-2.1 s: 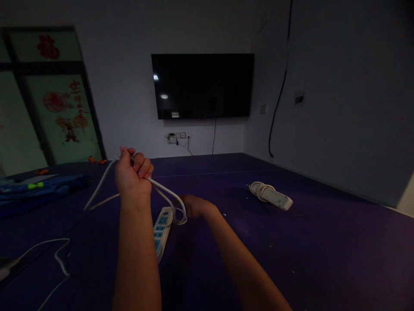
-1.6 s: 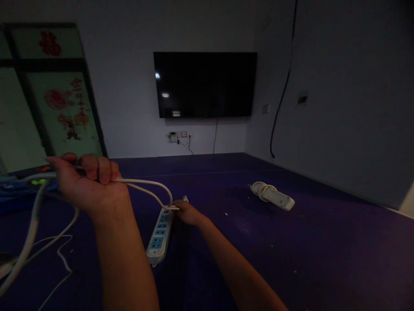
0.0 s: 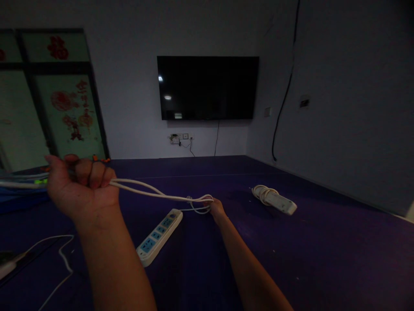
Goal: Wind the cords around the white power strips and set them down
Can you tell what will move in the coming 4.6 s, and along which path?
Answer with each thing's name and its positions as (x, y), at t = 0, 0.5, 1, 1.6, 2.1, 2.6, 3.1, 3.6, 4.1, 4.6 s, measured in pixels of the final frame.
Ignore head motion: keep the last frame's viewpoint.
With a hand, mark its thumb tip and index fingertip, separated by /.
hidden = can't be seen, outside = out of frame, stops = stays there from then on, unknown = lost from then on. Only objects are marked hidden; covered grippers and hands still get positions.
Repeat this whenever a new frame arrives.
white power strip with blue sockets and white cord: (160, 236) (160, 236) (161, 234) (171, 226) (166, 229) (163, 232) (165, 237) (168, 236) (170, 237) (172, 238)
left hand: (36, 157)/(73, 165) (44, 156)/(82, 164) (62, 156)/(89, 161) (165, 151)/(163, 152) (164, 154)/(171, 162) unknown
right hand: (203, 201)/(204, 202) (199, 217)/(189, 191) (169, 205)/(179, 217) (179, 181)/(185, 194) (177, 213)/(179, 212) (198, 194)/(195, 196) (199, 175)/(194, 181) (196, 169)/(187, 170) (191, 173)/(185, 181) (185, 182)/(187, 191)

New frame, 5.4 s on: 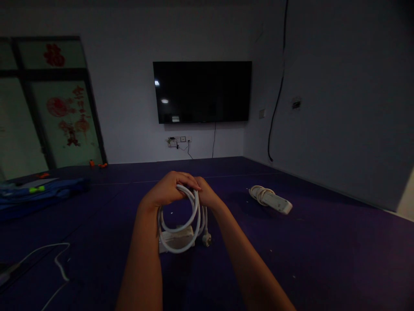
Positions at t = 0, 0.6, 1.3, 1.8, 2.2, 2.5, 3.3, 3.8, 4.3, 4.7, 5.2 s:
white power strip with blue sockets and white cord: (168, 242) (167, 248) (163, 236) (165, 238) (164, 240) (163, 242) (163, 233) (164, 228) (135, 256) (136, 255) (142, 255)
left hand: (194, 196)/(203, 193) (195, 189)/(201, 187) (174, 175)/(180, 170) (175, 176)/(183, 172) (173, 176)/(181, 171) (172, 176)/(179, 172) (173, 176)/(180, 172) (169, 174)/(174, 170) (161, 169)/(163, 162) (164, 168)/(166, 162) (183, 169)/(184, 168)

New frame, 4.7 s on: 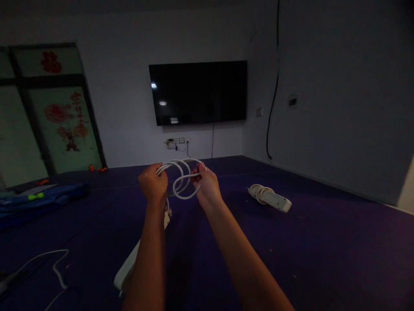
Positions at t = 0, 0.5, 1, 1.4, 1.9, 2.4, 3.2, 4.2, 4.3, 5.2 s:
white power strip with blue sockets and white cord: (133, 260) (139, 260) (136, 261) (136, 261) (134, 264) (134, 264) (131, 267) (166, 246) (166, 245) (160, 244)
left hand: (161, 170)/(163, 164) (180, 170)/(181, 169) (187, 178)/(187, 173) (191, 181)/(191, 173) (192, 179)/(191, 174) (178, 156)/(183, 172) (186, 166)/(182, 171) (185, 173)/(180, 171) (186, 174)/(180, 173) (186, 179)/(185, 178)
right hand: (200, 161)/(198, 167) (217, 163)/(210, 167) (222, 162)/(215, 166) (220, 160)/(214, 165) (208, 164)/(207, 160) (192, 173)/(183, 172) (185, 179)/(180, 177) (197, 171)/(195, 178) (200, 169)/(200, 175) (237, 148)/(231, 154)

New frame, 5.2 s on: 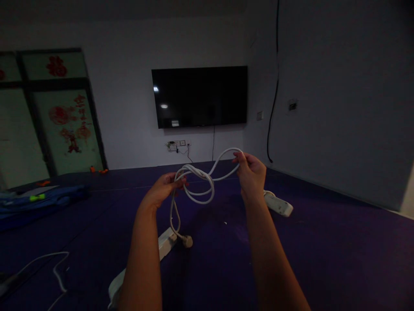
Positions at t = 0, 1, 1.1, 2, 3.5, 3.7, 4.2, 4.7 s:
white power strip with blue sockets and white cord: (162, 247) (129, 273) (129, 273) (123, 277) (127, 275) (125, 277) (134, 269) (134, 269)
left hand: (188, 182)/(187, 181) (201, 175)/(198, 173) (199, 175)/(195, 176) (187, 171)/(183, 177) (179, 158)/(188, 171) (190, 174)/(188, 173) (210, 198)/(203, 194) (202, 180)/(198, 184)
right hand: (239, 151)/(233, 157) (233, 150)/(227, 156) (232, 150)/(226, 155) (201, 162)/(202, 145) (203, 160)/(204, 173) (213, 159)/(214, 172) (231, 155)/(226, 170) (234, 152)/(228, 166)

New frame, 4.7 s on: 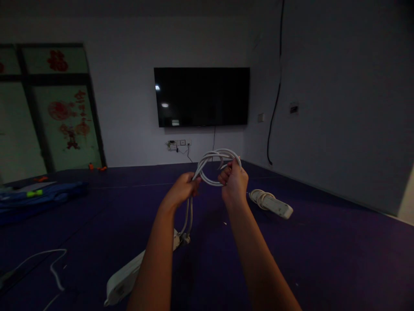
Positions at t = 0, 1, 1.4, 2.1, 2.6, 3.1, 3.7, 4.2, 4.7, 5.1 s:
white power strip with blue sockets and white cord: (135, 269) (129, 270) (129, 269) (120, 274) (113, 276) (117, 279) (117, 281) (164, 231) (134, 284) (135, 287)
left hand: (204, 180)/(200, 184) (185, 164)/(181, 164) (186, 167)/(182, 169) (182, 172)/(178, 166) (168, 166)/(166, 172) (195, 186)/(186, 192) (170, 159)/(162, 178) (164, 151)/(168, 150) (210, 178)/(204, 174) (220, 194)/(215, 197)
right hand: (237, 152)/(231, 167) (215, 161)/(210, 170) (218, 157)/(216, 165) (222, 161)/(221, 168) (216, 170)/(222, 181) (237, 152)/(238, 160) (243, 155)/(245, 162) (193, 184)/(197, 189) (209, 167)/(206, 153) (212, 159)/(218, 142)

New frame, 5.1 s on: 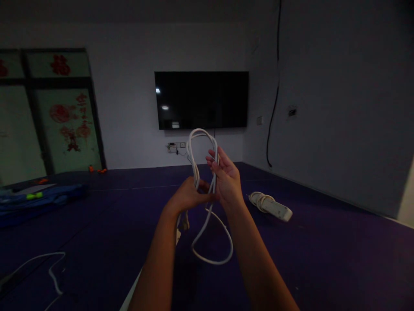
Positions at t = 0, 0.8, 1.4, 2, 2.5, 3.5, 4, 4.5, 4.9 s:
white power strip with blue sockets and white cord: (135, 289) (167, 238) (168, 237) (165, 238) (132, 268) (168, 251) (169, 251) (171, 247) (175, 239)
left hand: (220, 196)/(214, 199) (168, 162)/(166, 170) (156, 161)/(158, 170) (163, 161)/(160, 170) (192, 173)/(181, 173) (208, 195)/(204, 203) (188, 170)/(189, 182) (194, 173)/(194, 183) (188, 162)/(189, 171)
right hand: (212, 161)/(217, 145) (175, 202)/(171, 195) (162, 220)/(161, 182) (179, 187)/(178, 190) (188, 199)/(187, 201) (201, 169)/(194, 167) (217, 180)/(200, 160) (208, 178)/(207, 167) (196, 183)/(194, 171)

